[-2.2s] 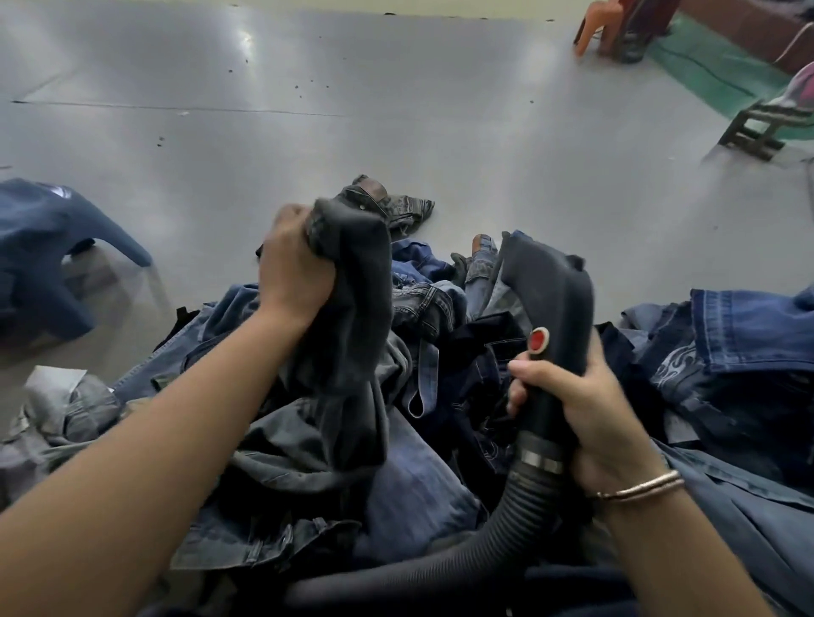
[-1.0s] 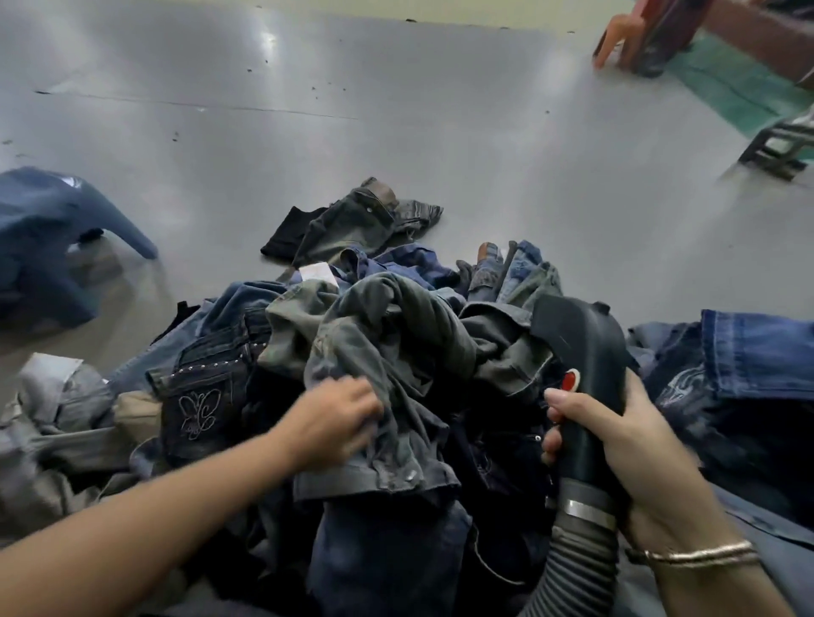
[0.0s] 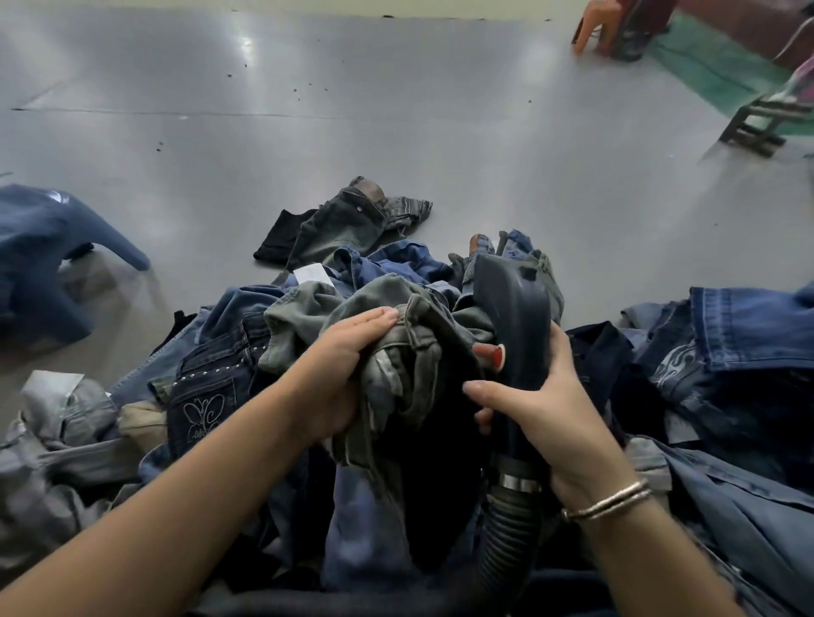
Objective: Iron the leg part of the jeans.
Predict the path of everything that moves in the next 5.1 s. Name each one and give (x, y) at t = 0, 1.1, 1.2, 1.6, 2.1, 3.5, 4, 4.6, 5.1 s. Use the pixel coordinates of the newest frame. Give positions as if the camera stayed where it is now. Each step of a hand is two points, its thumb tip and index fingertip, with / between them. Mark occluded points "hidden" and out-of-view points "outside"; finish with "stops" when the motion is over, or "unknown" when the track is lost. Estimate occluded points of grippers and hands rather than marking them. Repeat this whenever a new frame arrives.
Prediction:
black handheld steamer with red button and hose: (519, 346) (594, 329) (591, 327) (529, 350) (551, 315) (532, 343) (524, 351) (465, 353) (537, 351)
grey-green jeans: (401, 382) (420, 392) (419, 359) (406, 371) (433, 400) (413, 389) (394, 388) (373, 372) (440, 429)
left hand: (405, 313)/(430, 320) (397, 315)/(427, 319) (383, 276)/(417, 267) (349, 311)/(375, 293) (470, 422)/(492, 386) (385, 316)/(434, 325) (353, 311)/(411, 314) (369, 298)/(471, 295) (425, 382)/(411, 305)
right hand: (458, 390)/(504, 311) (533, 345)/(574, 307) (523, 350)/(570, 309) (477, 369)/(483, 343) (513, 360)/(502, 315) (491, 387)/(505, 329) (464, 399)/(503, 319) (403, 401)/(472, 305) (526, 439)/(501, 390)

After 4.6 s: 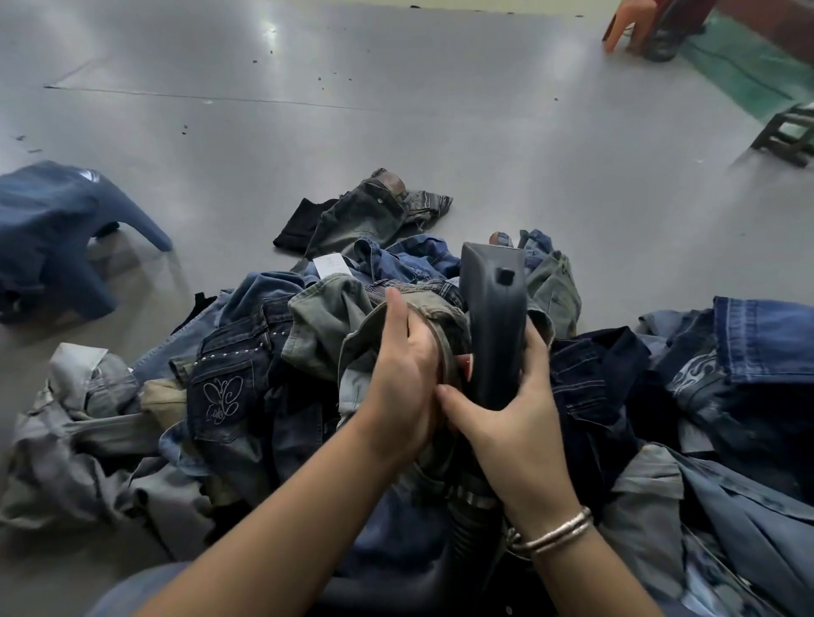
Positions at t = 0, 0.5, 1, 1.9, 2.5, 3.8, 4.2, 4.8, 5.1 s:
black handheld steamer with red button and hose: (493, 350) (569, 352) (608, 331) (569, 358) (608, 325) (605, 329) (603, 329) (646, 330) (561, 341)
grey-green jeans: (401, 363) (464, 422) (465, 452) (414, 412) (470, 377) (466, 397) (476, 401) (432, 363) (418, 385)
left hand: (401, 290)/(504, 293) (448, 376)/(438, 300) (436, 388)/(453, 403) (348, 292)/(375, 286) (449, 354)/(436, 357) (465, 414)/(439, 390) (479, 407)/(479, 399) (399, 318)/(418, 300) (458, 336)/(447, 350)
right hand: (432, 392)/(502, 303) (553, 436)/(532, 388) (584, 382)/(562, 357) (535, 402)/(536, 361) (587, 388)/(594, 399) (616, 398)/(593, 395) (626, 430)/(599, 419) (590, 340)/(601, 317) (493, 370)/(527, 329)

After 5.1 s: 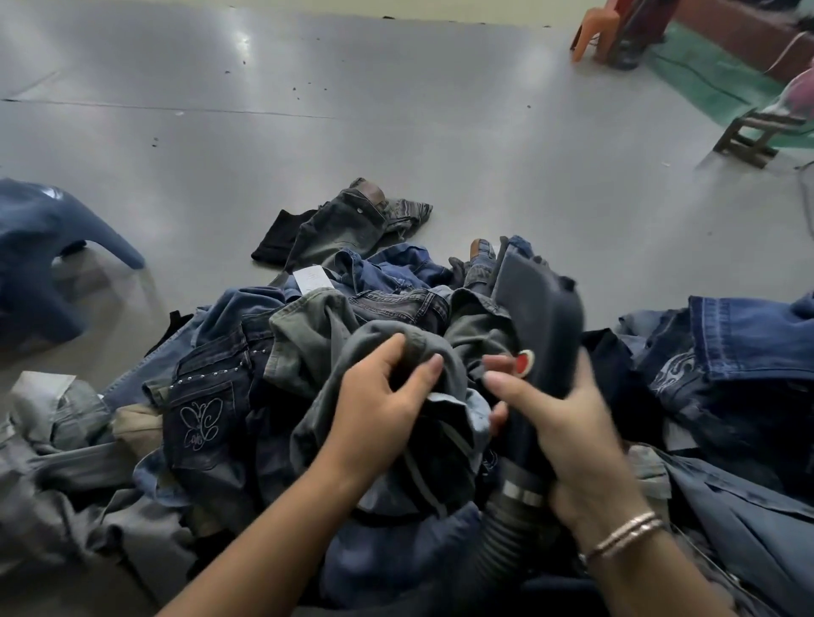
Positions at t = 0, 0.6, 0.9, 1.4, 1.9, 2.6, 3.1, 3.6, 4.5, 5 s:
black handheld steamer with red button and hose: (544, 356) (543, 352) (613, 339) (555, 335) (654, 325) (539, 350) (559, 351) (638, 315) (694, 326) (572, 354)
grey-green jeans: (401, 407) (437, 401) (450, 399) (450, 395) (471, 404) (432, 380) (435, 392) (473, 385) (389, 392) (393, 378)
left hand: (441, 354)/(429, 369) (431, 431)/(443, 394) (391, 470)/(415, 479) (466, 408)/(460, 371) (398, 437)/(453, 385) (441, 357)/(452, 355) (415, 338)/(417, 345) (378, 330)/(358, 323) (289, 321)/(329, 314) (325, 275)/(329, 294)
right hand: (478, 389)/(511, 344) (494, 375)/(519, 338) (563, 352)/(576, 332) (513, 384)/(525, 351) (603, 345)/(624, 344) (472, 374)/(506, 327) (497, 381)/(524, 321) (583, 338)/(578, 312) (633, 353)/(652, 347) (500, 419)/(535, 343)

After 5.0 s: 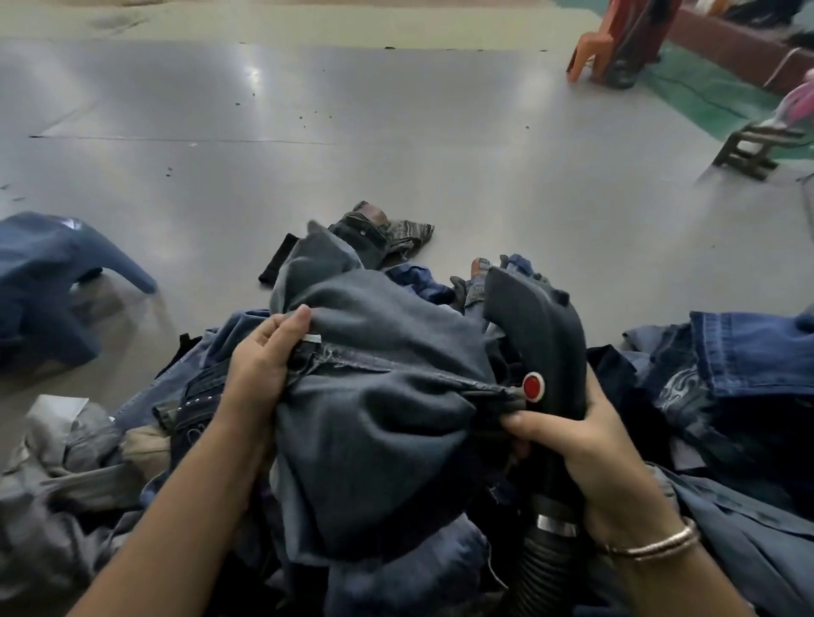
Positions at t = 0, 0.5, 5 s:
grey-green jeans: (382, 401) (416, 413) (377, 526)
left hand: (317, 302)/(323, 320) (422, 434)/(401, 410) (342, 485)/(351, 479)
right hand: (485, 440)/(517, 365) (471, 414)/(505, 365) unknown

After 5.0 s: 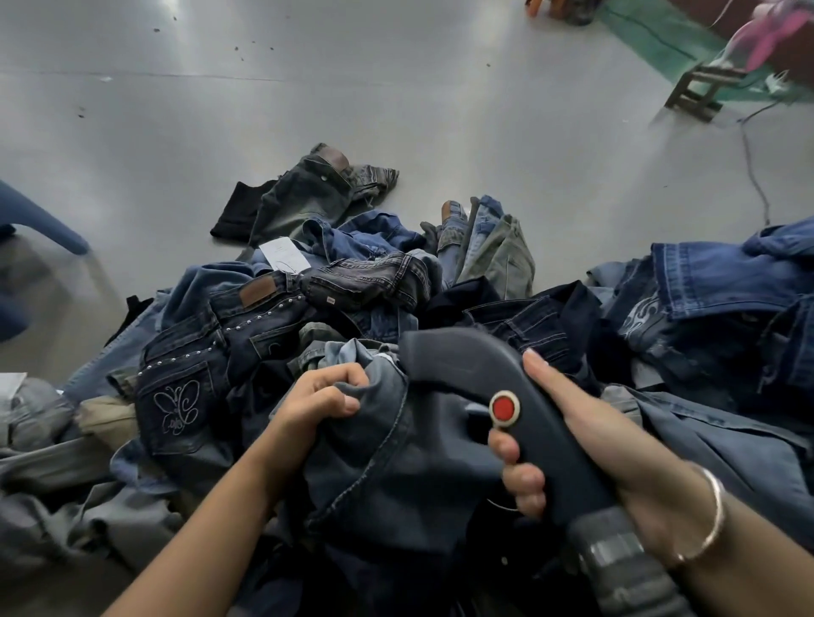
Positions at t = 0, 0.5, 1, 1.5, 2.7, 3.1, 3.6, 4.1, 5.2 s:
black handheld steamer with red button and hose: hidden hidden (503, 396) (484, 385) (487, 283) (466, 287) (494, 312) (492, 316) (475, 365)
grey-green jeans: (394, 452) (388, 452) (383, 458) (386, 422) (384, 390) (378, 395) (378, 387) (385, 391) (378, 399)
left hand: (354, 416)/(361, 410) (345, 413)/(350, 412) (347, 402)/(347, 400) (372, 318)/(386, 332) (377, 305)/(418, 319) (400, 302)/(406, 334) (312, 274)/(337, 293) (349, 284)/(362, 315) (330, 271)/(343, 338)

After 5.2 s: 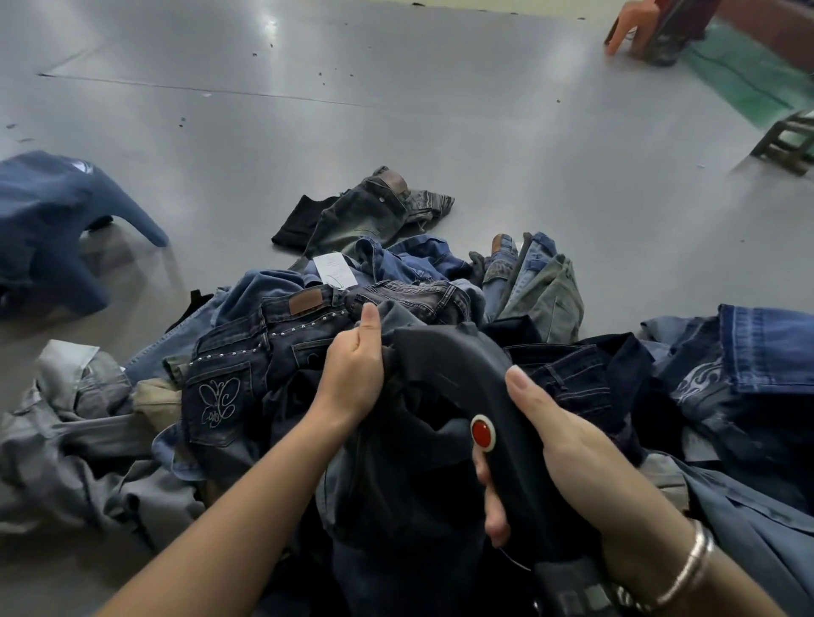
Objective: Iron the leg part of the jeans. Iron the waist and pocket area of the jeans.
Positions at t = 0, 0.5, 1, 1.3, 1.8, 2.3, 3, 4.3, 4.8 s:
black handheld steamer with red button and hose: (501, 422) (565, 374) (558, 365) (514, 331) (603, 293) (613, 315) (546, 382) (571, 363) hidden
grey-green jeans: (401, 433) (416, 421) (416, 417) (426, 388) (460, 375) (453, 386) (432, 377) (388, 358) hidden
left hand: (373, 300)/(376, 367) (409, 343)/(410, 335) (396, 314)/(423, 327) (410, 279)/(462, 287) (444, 361)/(447, 359) (402, 299)/(430, 318) (401, 292)/(418, 331) (391, 401)/(346, 352) unknown
right hand: (499, 362)/(474, 461) (571, 323)/(538, 400) (537, 335)/(525, 359) (463, 363)/(496, 312) (549, 308)/(559, 292) (571, 315)/(582, 307) (538, 344)/(520, 382) (562, 326)/(551, 361) unknown

